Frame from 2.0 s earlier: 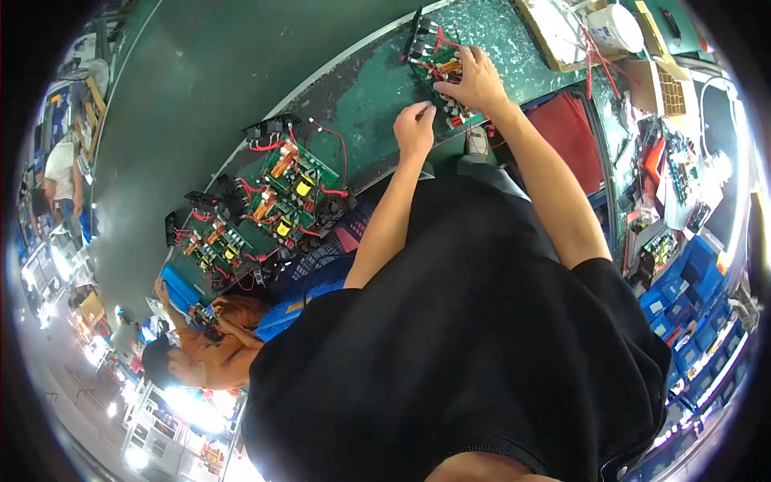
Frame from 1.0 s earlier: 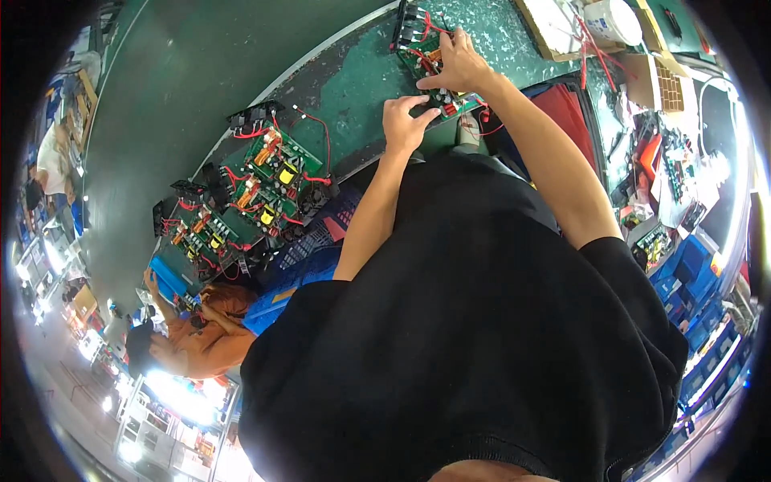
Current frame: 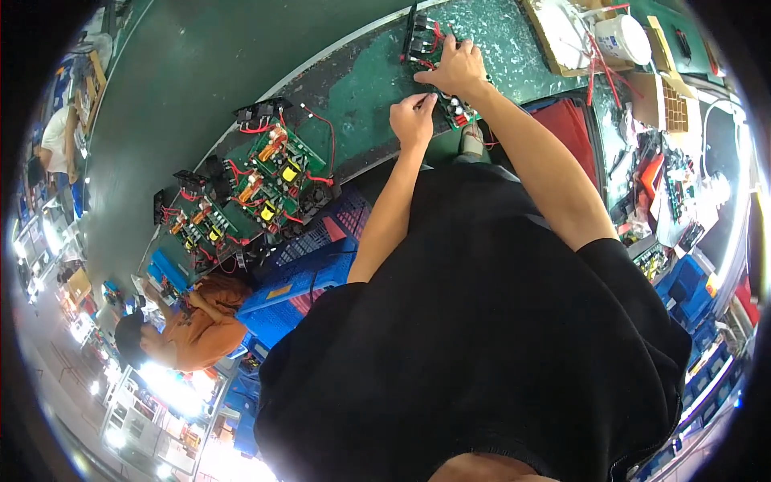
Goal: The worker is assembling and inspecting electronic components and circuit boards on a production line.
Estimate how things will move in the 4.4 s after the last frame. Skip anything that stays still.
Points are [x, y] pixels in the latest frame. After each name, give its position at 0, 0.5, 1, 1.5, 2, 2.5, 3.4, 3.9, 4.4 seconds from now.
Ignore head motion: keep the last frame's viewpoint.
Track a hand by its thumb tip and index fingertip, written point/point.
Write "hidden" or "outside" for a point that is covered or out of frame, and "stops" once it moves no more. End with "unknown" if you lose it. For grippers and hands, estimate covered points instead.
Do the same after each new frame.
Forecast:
left hand: [438, 94]/[431, 95] [439, 92]/[428, 92] [440, 91]/[418, 89] [433, 105]/[404, 90] [433, 104]/[406, 89] [431, 104]/[405, 89] [428, 101]/[403, 89] [491, 109]/[420, 98] [496, 121]/[424, 100]
right hand: [421, 75]/[457, 36] [428, 82]/[459, 35] [494, 56]/[493, 51] [477, 80]/[473, 78] [486, 87]/[480, 80] [486, 90]/[481, 81] [482, 98]/[485, 87] [491, 108]/[488, 106] [484, 104]/[487, 109]

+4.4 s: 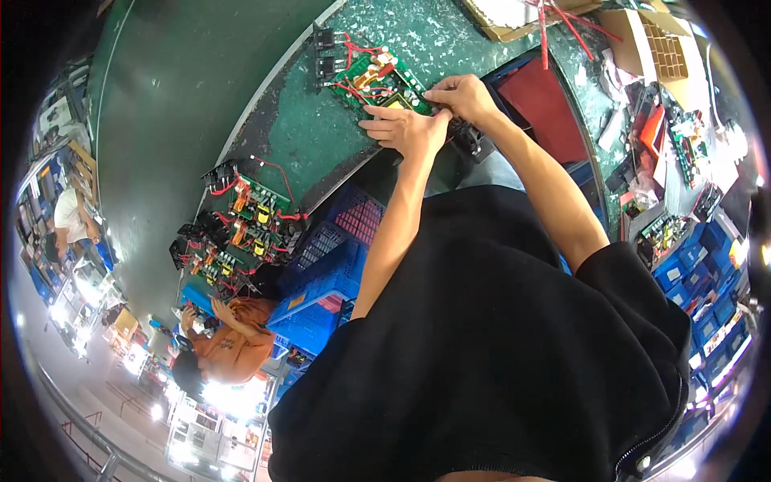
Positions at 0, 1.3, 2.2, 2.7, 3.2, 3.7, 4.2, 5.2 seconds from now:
red brush with white paste: [572, 29] [553, 11] outside [590, 28] [478, 105] [477, 108] [481, 106] [483, 114]
left hand: [449, 110]/[364, 111] [433, 109]/[357, 108] [432, 109]/[354, 117] [426, 105]/[351, 94] [420, 130]/[357, 96] stops
right hand: [430, 94]/[437, 97] [549, 57]/[561, 52] outside [591, 27]/[587, 26] [517, 112]/[513, 111] [518, 118]/[513, 114] [521, 118]/[517, 113] [524, 123]/[521, 118]

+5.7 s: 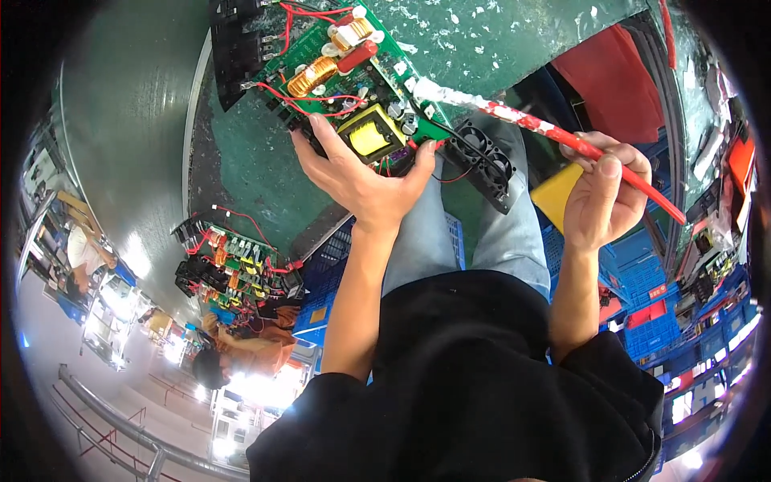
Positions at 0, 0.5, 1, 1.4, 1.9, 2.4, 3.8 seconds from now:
red brush with white paste: [551, 131] [550, 141] [553, 140] [566, 134] [557, 152] [575, 137] [644, 103]
left hand: [430, 142]/[315, 114] [428, 141]/[314, 113] [429, 140]/[313, 113] [428, 139]/[313, 112] [427, 139]/[312, 113] [465, 162]/[320, 133] [443, 141]/[331, 121]
right hand: [614, 160]/[613, 143] [612, 166]/[613, 152] [614, 168]/[616, 155] [630, 169]/[629, 153] [615, 174]/[614, 160] [640, 182]/[641, 165] [684, 164]/[683, 154]

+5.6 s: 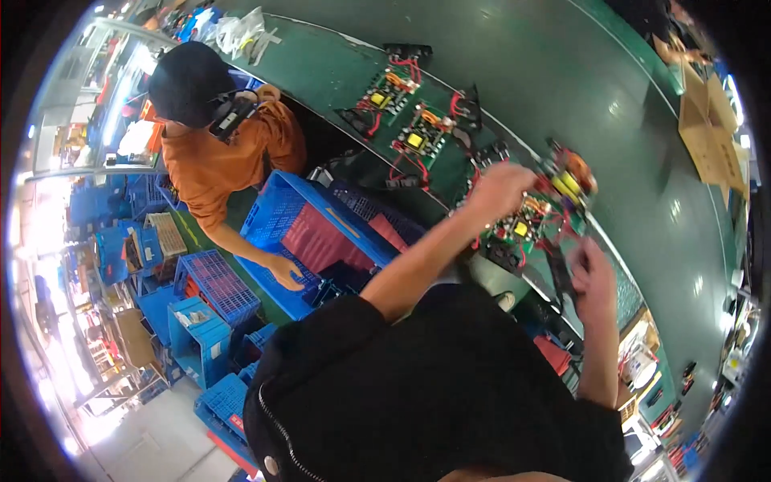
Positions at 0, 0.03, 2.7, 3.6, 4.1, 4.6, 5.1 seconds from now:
green circuit board with fan and socket panel: [566, 183] [552, 157] [445, 139] stops
green circuit board with fan and socket panel: [525, 221] [525, 221] [574, 266] [583, 291] stops
left hand: [540, 198]/[535, 202] [518, 167]/[514, 176] [561, 284]/[560, 289] [545, 277]/[552, 269] [546, 278]/[548, 271] stops
right hand: [592, 247]/[578, 247] [577, 219]/[562, 222] [569, 272]/[566, 269] [560, 303]/[564, 302] [551, 291]/[556, 288] [550, 288]/[551, 286] [552, 295]/[559, 291]

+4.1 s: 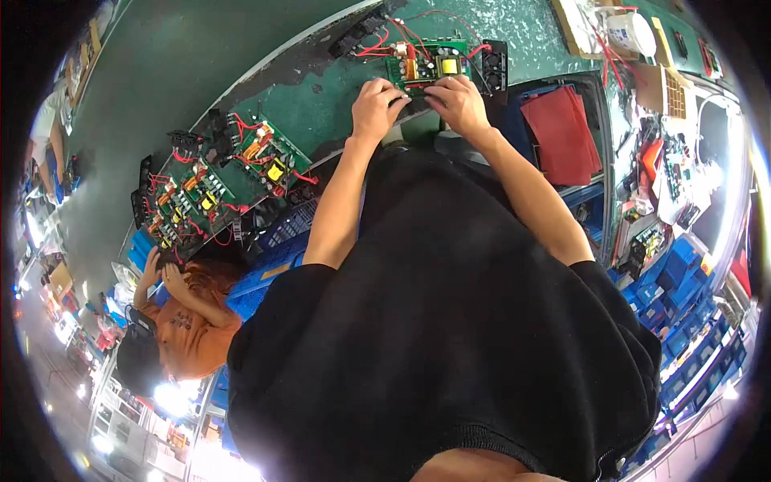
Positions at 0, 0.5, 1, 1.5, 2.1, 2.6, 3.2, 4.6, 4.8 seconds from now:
left hand: [411, 99]/[403, 93] [411, 97]/[401, 94] [419, 98]/[402, 94] [422, 97]/[403, 96] [424, 100]/[401, 97] [433, 98]/[399, 95] [411, 102]/[397, 93] [460, 91]/[439, 81] [462, 94]/[437, 80]
right hand: [432, 99]/[431, 90] [427, 97]/[428, 93] [438, 99]/[437, 88] [440, 97]/[440, 89] [456, 100]/[451, 81] [452, 96]/[450, 81] [482, 88]/[483, 78] [488, 60]/[488, 68] [474, 77]/[481, 73]

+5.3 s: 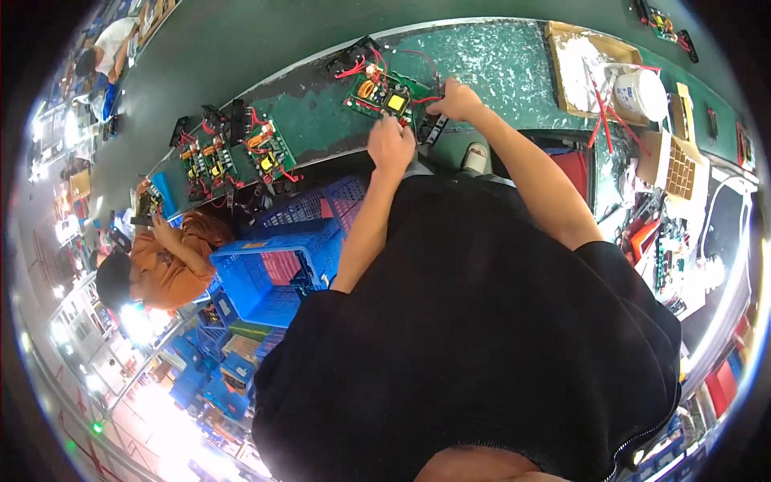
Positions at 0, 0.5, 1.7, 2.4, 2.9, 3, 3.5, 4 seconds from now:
green circuit board with fan and socket panel: [385, 96] [391, 103] [403, 116] [406, 121] [412, 119] [401, 126] [404, 122] [398, 122]
left hand: [406, 129]/[397, 127] [439, 118]/[442, 123] [446, 140]/[454, 141] [455, 135]/[459, 139] [457, 135]/[465, 138] [452, 139]/[459, 140] [445, 140]/[449, 145] [435, 144]/[443, 149]
right hand: [432, 107]/[447, 88] [434, 97]/[437, 107] [462, 115]/[460, 122] [467, 112]/[474, 114] [457, 132]/[457, 132] [451, 137]/[452, 136] [450, 126]/[455, 121] [433, 136]/[447, 141]

